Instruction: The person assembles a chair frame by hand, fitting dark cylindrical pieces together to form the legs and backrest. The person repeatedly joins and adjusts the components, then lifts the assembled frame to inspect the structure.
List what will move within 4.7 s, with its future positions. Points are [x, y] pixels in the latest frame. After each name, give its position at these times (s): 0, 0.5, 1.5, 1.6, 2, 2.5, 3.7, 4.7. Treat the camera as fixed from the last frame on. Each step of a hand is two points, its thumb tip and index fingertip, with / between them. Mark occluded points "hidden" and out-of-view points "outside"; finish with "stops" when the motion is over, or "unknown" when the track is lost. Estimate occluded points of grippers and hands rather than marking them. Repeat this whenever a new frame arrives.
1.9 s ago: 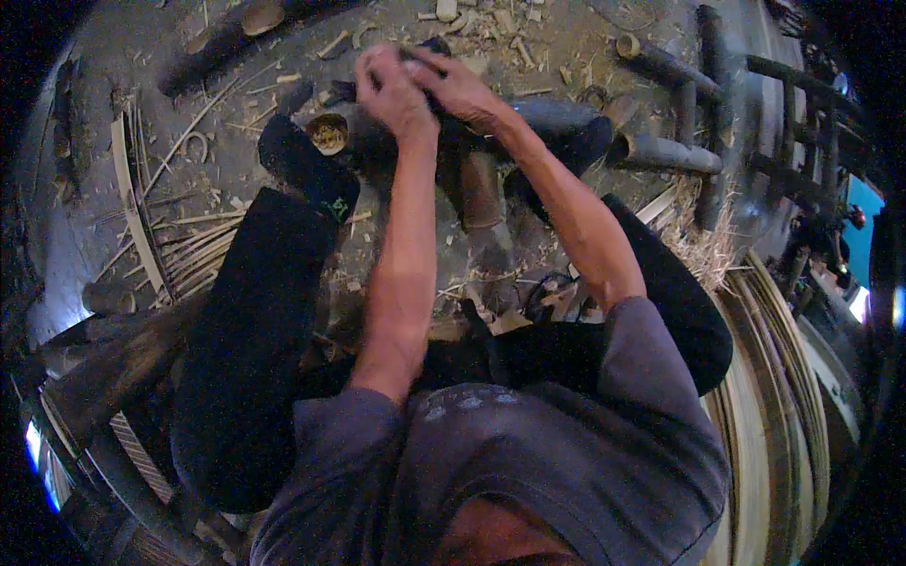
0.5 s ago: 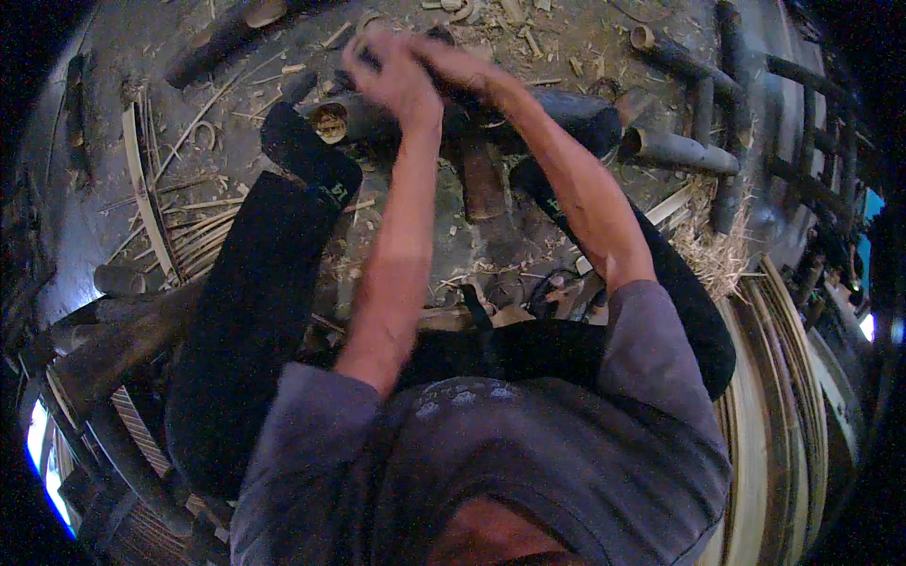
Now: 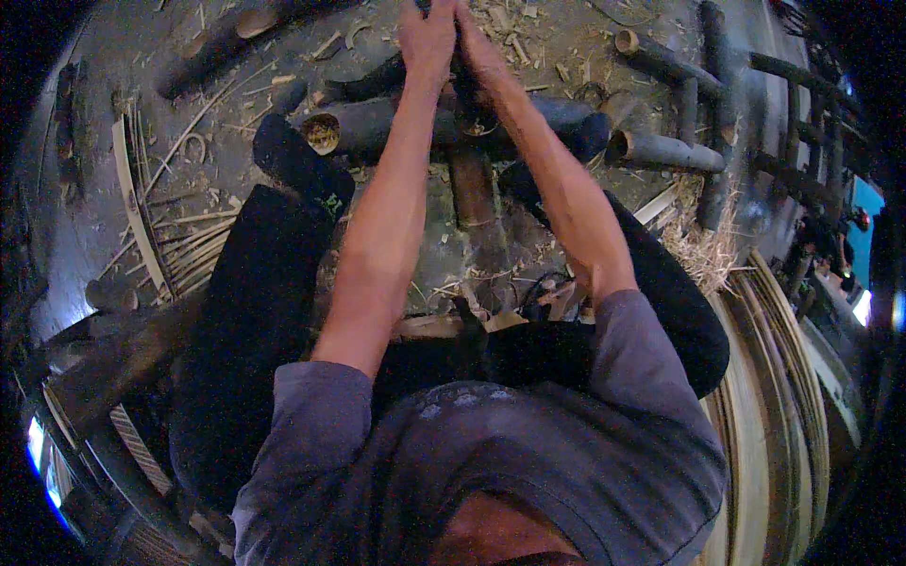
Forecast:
curved carving knife with dark handle: [459, 64] [465, 49] [413, 63] [396, 110] [556, 96] [492, 178] [528, 158] [422, 145]
left hand: outside outside [390, 32]/[366, 30] [353, 89]/[338, 93] [506, 85]/[549, 113] [532, 167]/[499, 158] [539, 115]/[522, 135] [443, 110]/[426, 112]
right hand: [454, 15]/[437, 27] [460, 6]/[464, 15] [407, 41]/[392, 45] [377, 83]/[367, 74] [590, 97]/[601, 74] [478, 172]/[518, 141] [518, 158]/[518, 127] [409, 130]/[418, 105]

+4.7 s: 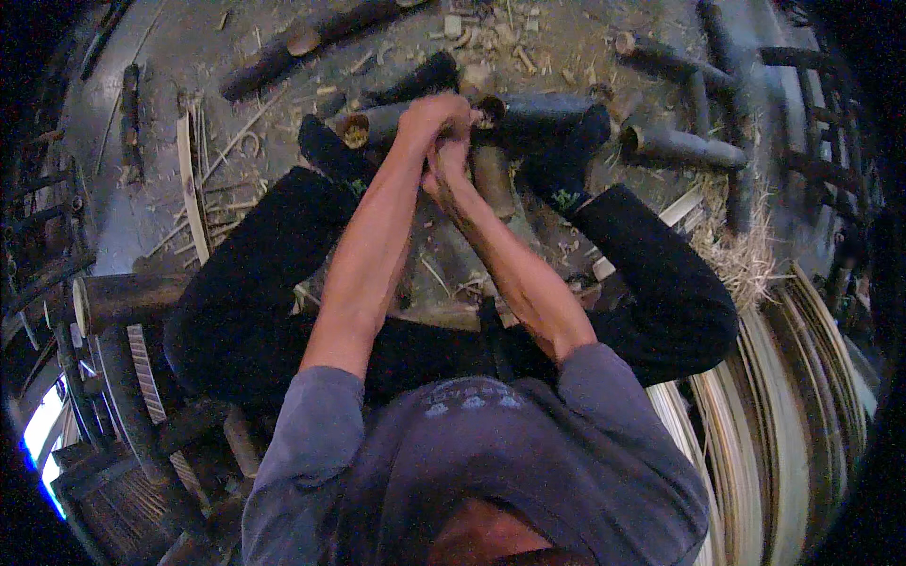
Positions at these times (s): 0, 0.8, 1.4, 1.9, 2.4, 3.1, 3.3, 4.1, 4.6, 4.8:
curved carving knife with dark handle: [447, 139] [531, 58] [482, 63] [535, 50] [462, 217] [460, 234] stops
dark bamboo chair frame section: [699, 106] [699, 106] [699, 106] [699, 106] [699, 106] [699, 106] [699, 106] [722, 123] [692, 119] [684, 110]
left hand: [467, 113]/[455, 118] outside/[534, 2] [492, 10]/[485, 16] [477, 56]/[457, 54] [474, 84]/[462, 79] [456, 85]/[448, 87] [467, 88]/[457, 90] [467, 92]/[456, 91] [649, 173]/[637, 133] [621, 169]/[620, 125]
right hand: [436, 126]/[446, 109] [582, 31]/[565, 33] [500, 18]/[492, 34] outside [443, 189]/[476, 172] [638, 112]/[640, 101] [711, 153]/[707, 165] [702, 148]/[689, 149] [660, 155]/[629, 143] [688, 180]/[663, 155]

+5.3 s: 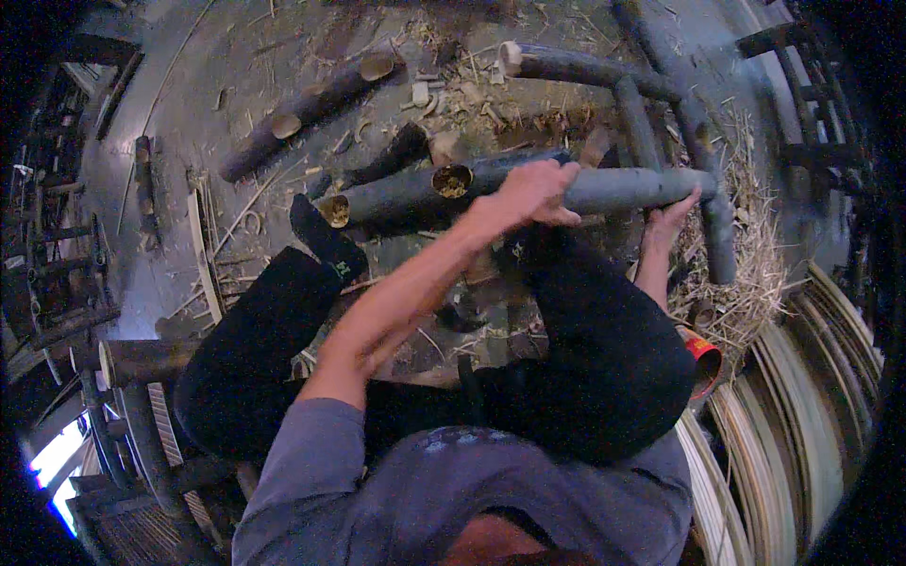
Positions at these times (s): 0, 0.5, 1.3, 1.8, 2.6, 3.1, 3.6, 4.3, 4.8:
dark bamboo chair frame section: [640, 127] [718, 22] [378, 51] [376, 56] [432, 47] [437, 60] [660, 20] [666, 156] [650, 168]
left hand: [577, 225]/[572, 176] [562, 126]/[536, 43] [458, 150]/[430, 110] [459, 160]/[430, 123] [471, 163]/[440, 119] [462, 176]/[434, 116] [571, 142]/[523, 75] [413, 181]/[408, 174] [421, 170]/[420, 167]
right hand: [697, 187]/[684, 173] outside/[708, 4] [305, 68]/[280, 7] [364, 66]/[349, 0] [482, 43]/[420, 24] [432, 97]/[355, 82] unknown

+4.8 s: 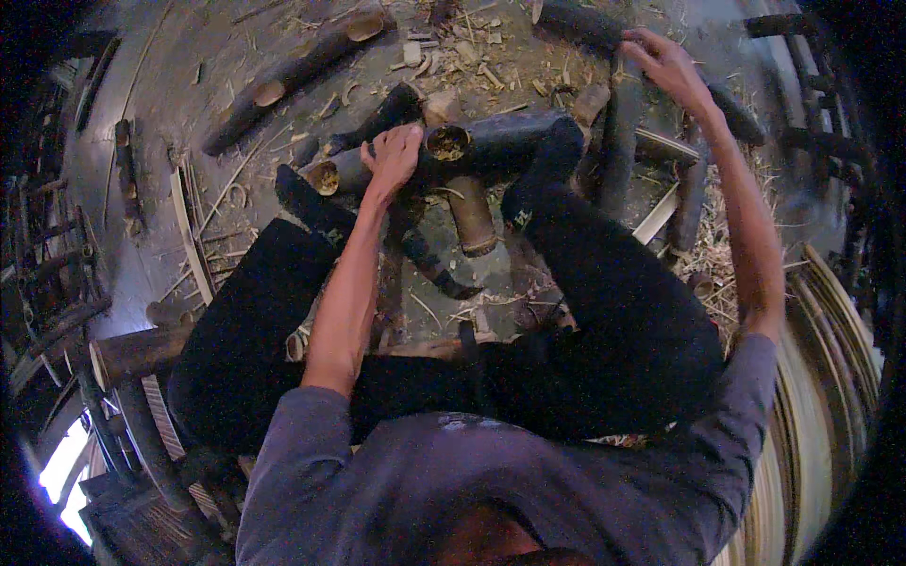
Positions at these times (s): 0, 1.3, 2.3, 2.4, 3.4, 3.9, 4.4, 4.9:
curved carving knife with dark handle: [432, 266] [778, 382] [847, 329] [850, 299] [423, 103] [459, 100] [494, 143] [410, 106]
left hand: [415, 134]/[414, 130] [392, 137]/[383, 116] [396, 110]/[391, 98] [397, 105]/[392, 94] [350, 51]/[370, 58] [448, 8]/[467, 24] [574, 108]/[578, 113] [399, 21]/[417, 29]
right hand: [626, 49]/[626, 40] [784, 378]/[798, 382] unknown

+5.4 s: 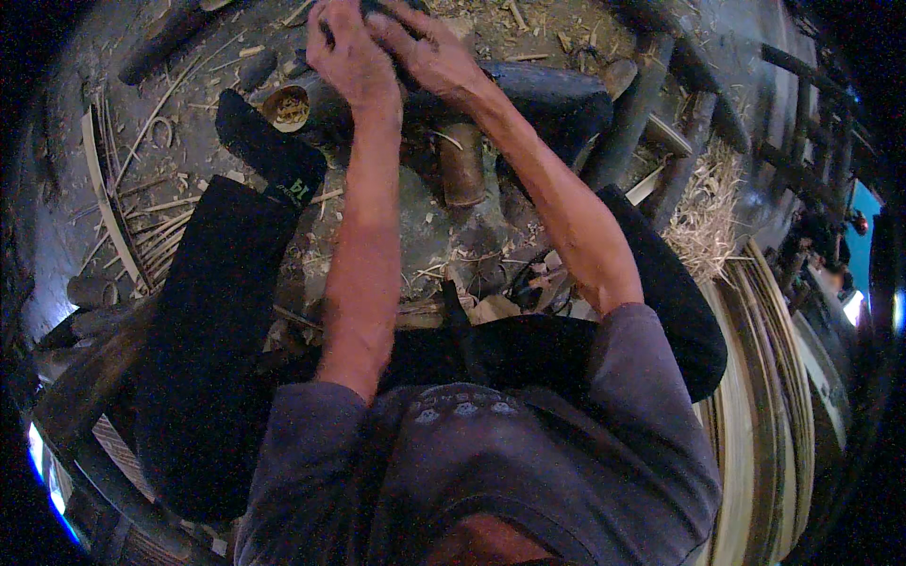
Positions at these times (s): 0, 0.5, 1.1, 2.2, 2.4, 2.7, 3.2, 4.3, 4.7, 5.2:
curved carving knife with dark handle: [396, 50] [485, 23] [535, 87] [499, 33] [519, 61] [513, 32] [388, 84] [429, 217] [540, 177] [479, 140]
left hand: [340, 0]/outside outside [623, 80]/[613, 73] outside [604, 34]/[611, 26] outside [336, 44]/[335, 44] [454, 64]/[442, 55] [513, 89]/[541, 129] [519, 115]/[480, 135]
right hand: [374, 23]/[362, 13] outside [607, 83]/[592, 58] outside [586, 40]/[585, 41] [559, 8]/[526, 4] [366, 41]/[356, 42] [419, 187]/[466, 160] [527, 204]/[577, 197] [459, 147]/[503, 109]

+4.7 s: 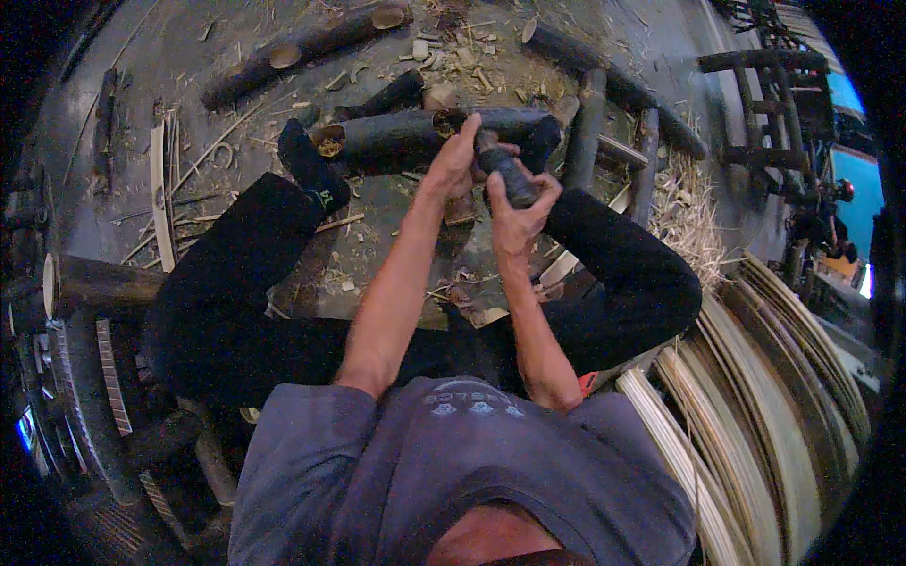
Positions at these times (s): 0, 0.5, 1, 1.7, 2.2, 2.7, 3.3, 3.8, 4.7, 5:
curved carving knife with dark handle: [504, 170] [462, 167] [498, 136] [452, 177] [431, 147] [489, 126] [421, 129] [419, 224] [433, 237] [433, 237]
left hand: [474, 115]/[501, 144] [487, 142]/[464, 169] [487, 106]/[486, 127] [454, 138]/[436, 155] [456, 139]/[425, 138] [476, 100]/[481, 125] [380, 70]/[372, 76] [441, 141]/[433, 124] [426, 135]/[400, 108] [415, 147]/[392, 110]
right hand: [494, 180]/[531, 173] [447, 172]/[476, 141] [494, 148]/[485, 125] [437, 178]/[441, 141] [413, 141]/[440, 129] [480, 140]/[466, 117] [422, 102]/[443, 115] [416, 248]/[418, 209] [598, 189]/[608, 187] [553, 173]/[585, 171]

